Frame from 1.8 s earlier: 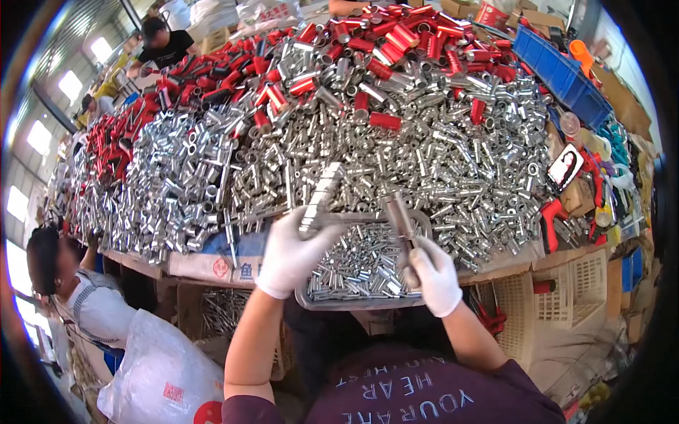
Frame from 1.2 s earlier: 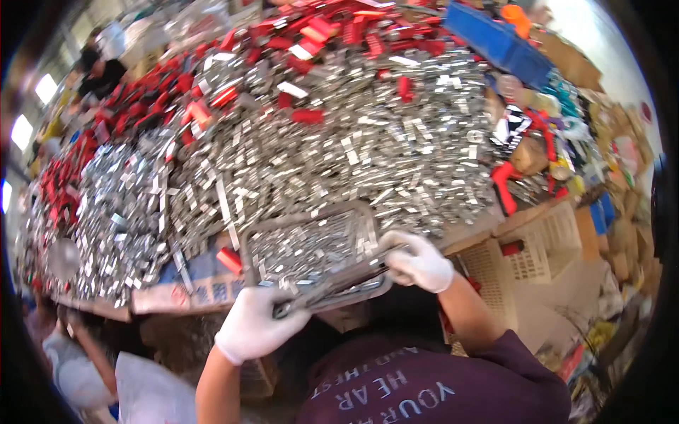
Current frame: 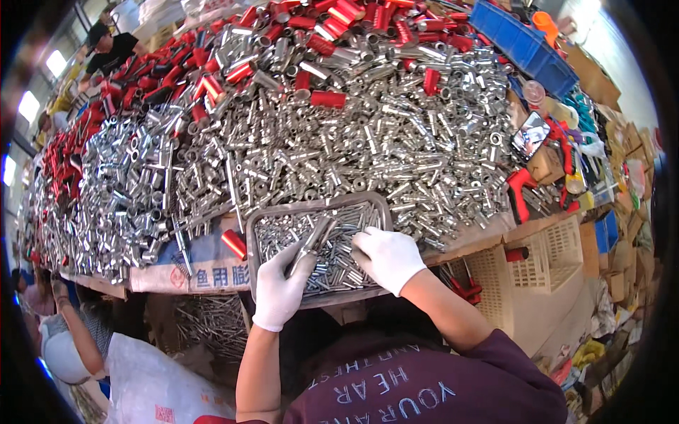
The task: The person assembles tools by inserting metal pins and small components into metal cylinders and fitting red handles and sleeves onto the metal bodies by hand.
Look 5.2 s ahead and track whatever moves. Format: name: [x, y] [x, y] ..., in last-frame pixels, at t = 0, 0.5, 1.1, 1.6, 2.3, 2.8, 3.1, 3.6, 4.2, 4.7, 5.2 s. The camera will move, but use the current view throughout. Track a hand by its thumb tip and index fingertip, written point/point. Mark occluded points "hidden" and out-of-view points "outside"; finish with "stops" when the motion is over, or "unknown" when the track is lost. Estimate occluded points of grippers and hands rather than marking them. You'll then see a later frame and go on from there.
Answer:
steel tube tool body: [309, 244] [313, 248] [310, 259] [313, 256] [323, 242] [330, 243] [330, 237] [347, 239] [343, 238] [348, 255] [352, 263]
red cylindrical sleeve: [234, 244] [234, 244] [234, 244] [234, 244] [234, 244] [234, 244] [234, 244] [234, 244] [219, 241] [209, 239] [282, 246]
left hand: [309, 260]/[302, 247] [316, 260]/[305, 245] [316, 269]/[310, 253] [322, 264]/[310, 249] [328, 256]/[316, 241] [334, 258]/[317, 243] [338, 250]/[326, 238] [349, 264]/[336, 242] [254, 237]/[254, 232] [214, 239]/[200, 225] [264, 233]/[289, 215]
right hand: [356, 255]/[362, 248] [332, 243]/[340, 239] [329, 244]/[345, 238] [330, 248]/[345, 244] [331, 249]/[344, 243] [342, 242]/[354, 239] [339, 231]/[350, 230] [348, 235]/[338, 230] [373, 206]/[348, 207] [341, 233]/[328, 245] [347, 247]/[329, 267]

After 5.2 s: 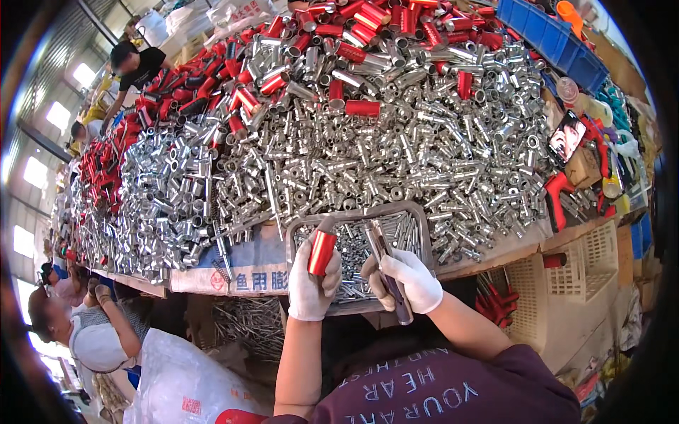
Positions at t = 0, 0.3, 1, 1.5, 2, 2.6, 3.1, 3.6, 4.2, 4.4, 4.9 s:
steel tube tool body: [388, 272] [386, 274] [389, 280] [376, 280] [362, 282] [395, 298] [394, 291] [384, 292] [380, 299] [380, 294] [383, 292]
red cylindrical sleeve: [321, 252] [327, 253] [330, 240] [337, 219] [322, 246] [378, 261] [383, 240] [364, 248] [348, 270] [355, 260] [358, 259]
small steel insert: hidden hidden hidden hidden hidden hidden hidden [201, 191] [338, 248] [349, 237] [348, 235]
left hand: [304, 241]/[329, 223] [327, 256]/[319, 238] [329, 250]/[320, 236] [348, 229]/[347, 206] [333, 219]/[327, 230] [385, 239]/[381, 244] [252, 177]/[248, 180] [209, 190]/[206, 184] [337, 244]/[334, 242] [345, 243]/[359, 230] [269, 153]/[255, 133]
right hand: [383, 256]/[366, 275] [380, 263]/[361, 277] [375, 269]/[359, 275] [358, 275]/[354, 278] [344, 295]/[340, 283] [362, 294]/[363, 280] [365, 271]/[370, 264] [353, 280]/[358, 273] [343, 301]/[346, 288] [347, 293]/[349, 281] [349, 291]/[351, 281]

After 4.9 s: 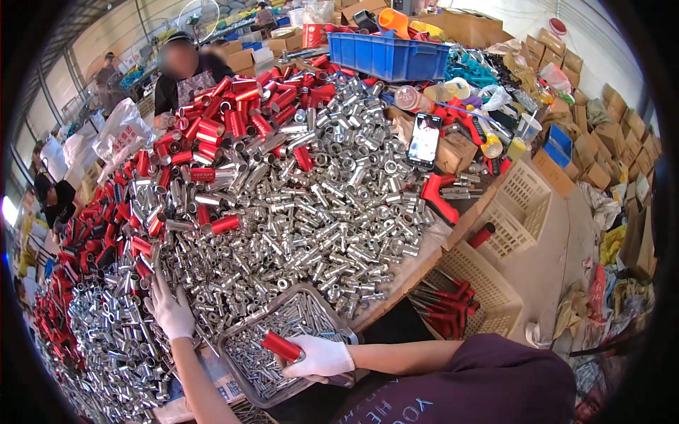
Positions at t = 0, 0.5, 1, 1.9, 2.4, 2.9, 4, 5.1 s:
steel tube tool body: [315, 364] [316, 361] [328, 369] [321, 363] [318, 360] [316, 371] [322, 383] hidden
red cylindrical sleeve: [282, 347] [291, 344] [298, 347] [298, 349] [292, 342] [285, 364] [289, 380] [315, 346]
red and black pistol-grip handle: hidden hidden hidden hidden [160, 258] [192, 348] [229, 366] [240, 316]
small steel insert: [261, 333] [272, 333] [283, 333] [278, 330] [275, 328] [259, 358] hidden hidden
left hand: [175, 287]/[158, 273] [183, 283]/[166, 276] [197, 293]/[187, 288] [110, 257]/[103, 252] [156, 281]/[149, 257] [182, 360]/[181, 335] [236, 358]/[224, 360] [265, 326]/[239, 345]
right hand: [286, 375]/[285, 366] [291, 372]/[292, 364] [301, 375]/[300, 367] [287, 374]/[292, 367] [287, 368]/[288, 362] [293, 382]/[286, 367] [299, 403]/[297, 391] [316, 374]/[313, 368]

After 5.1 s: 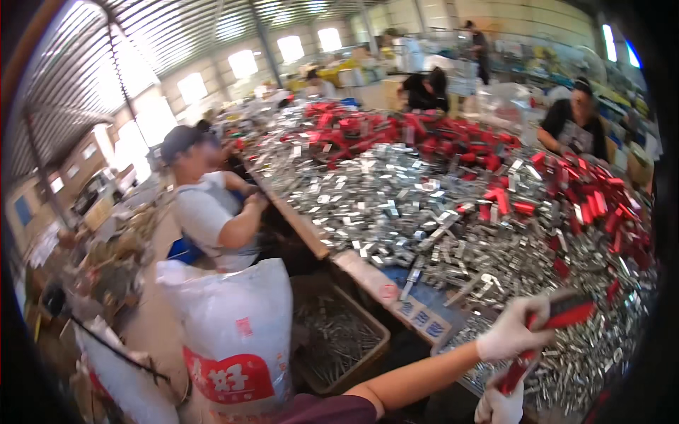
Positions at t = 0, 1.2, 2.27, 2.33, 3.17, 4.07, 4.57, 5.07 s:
steel tube tool body: hidden [492, 393] [489, 408] [485, 410] [491, 385] [493, 385] [489, 384] [479, 385]
red cylindrical sleeve: [513, 375] [500, 362] [499, 376] [494, 378] [498, 356] [494, 359] [503, 354] [497, 355]
red and black pistol-grip handle: [552, 316] [538, 315] [542, 316] [527, 324] [531, 304] [545, 308] [546, 296] [533, 298]
left hand: [550, 335]/[528, 325] [540, 308]/[536, 290] [517, 324]/[527, 311] [511, 311]/[526, 302] [529, 287]/[534, 299] [543, 304]/[548, 310] [546, 297]/[549, 303] [535, 299]/[538, 304]
right hand: [487, 387]/[488, 383] [482, 369]/[485, 367] [483, 394]/[474, 390] [481, 396]/[472, 391] [474, 365]/[477, 361] [465, 374]/[461, 390] [481, 368]/[477, 383] [464, 375]/[470, 382]

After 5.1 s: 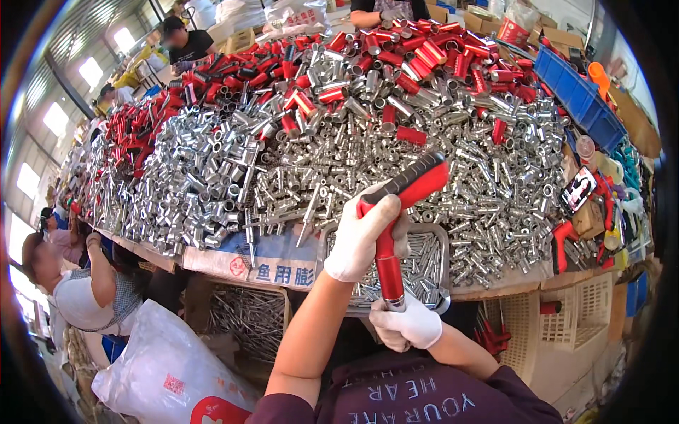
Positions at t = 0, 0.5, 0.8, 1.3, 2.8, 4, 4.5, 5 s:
steel tube tool body: [397, 312] [418, 278] [419, 275] [422, 281] [426, 280] [425, 277] [426, 277] [435, 283]
red cylindrical sleeve: [390, 278] [462, 284] [471, 286] [475, 287] [469, 284] [470, 285] [471, 278] [481, 262]
red and black pistol-grip handle: [395, 196] [502, 287] [502, 290] [507, 289] [503, 284] [505, 288] [509, 278] [535, 246]
steel nozzle fitting: hidden [263, 199] [365, 261] [370, 273] [375, 277] [376, 268] [380, 277] hidden
left hand: [397, 198]/[408, 198] [289, 204]/[280, 203] [357, 260]/[359, 251] [359, 274]/[360, 244] [373, 279]/[380, 263] [374, 279]/[374, 244] [388, 288]/[393, 240] [403, 303]/[400, 292]
right hand: [371, 310]/[384, 314] [414, 276]/[393, 269] [430, 272]/[406, 260] [427, 277]/[407, 266] [399, 287]/[395, 269] [402, 279]/[398, 264] [402, 278]/[399, 270] [413, 287]/[414, 290]

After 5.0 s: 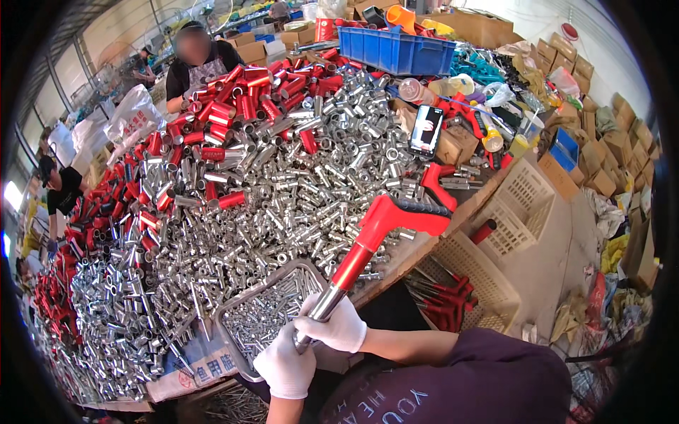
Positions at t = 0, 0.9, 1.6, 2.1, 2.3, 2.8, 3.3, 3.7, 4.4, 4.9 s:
steel tube tool body: [321, 310] [377, 339] [365, 330] hidden hidden hidden hidden hidden hidden hidden
red cylindrical sleeve: [351, 266] [405, 314] [382, 304] hidden hidden hidden hidden hidden hidden hidden
red and black pistol-grip handle: [396, 216] [461, 267] [418, 258] [375, 325] hidden hidden hidden hidden hidden [330, 379]
left hand: [310, 340]/[300, 333] [373, 363]/[367, 354] [369, 349]/[364, 336] [308, 340]/[299, 329] [315, 339]/[301, 331] [319, 339]/[304, 331] [343, 350]/[333, 333] [365, 353]/[353, 343] [361, 353]/[349, 347] [345, 375]/[334, 374]
right hand: [298, 326]/[303, 327] [351, 361]/[357, 354] [350, 347]/[352, 343] [363, 339]/[361, 333] [354, 343]/[354, 336] [346, 343]/[341, 333] [331, 337]/[332, 328] [338, 350]/[342, 348] [333, 337]/[342, 335] [344, 326]/[340, 338]

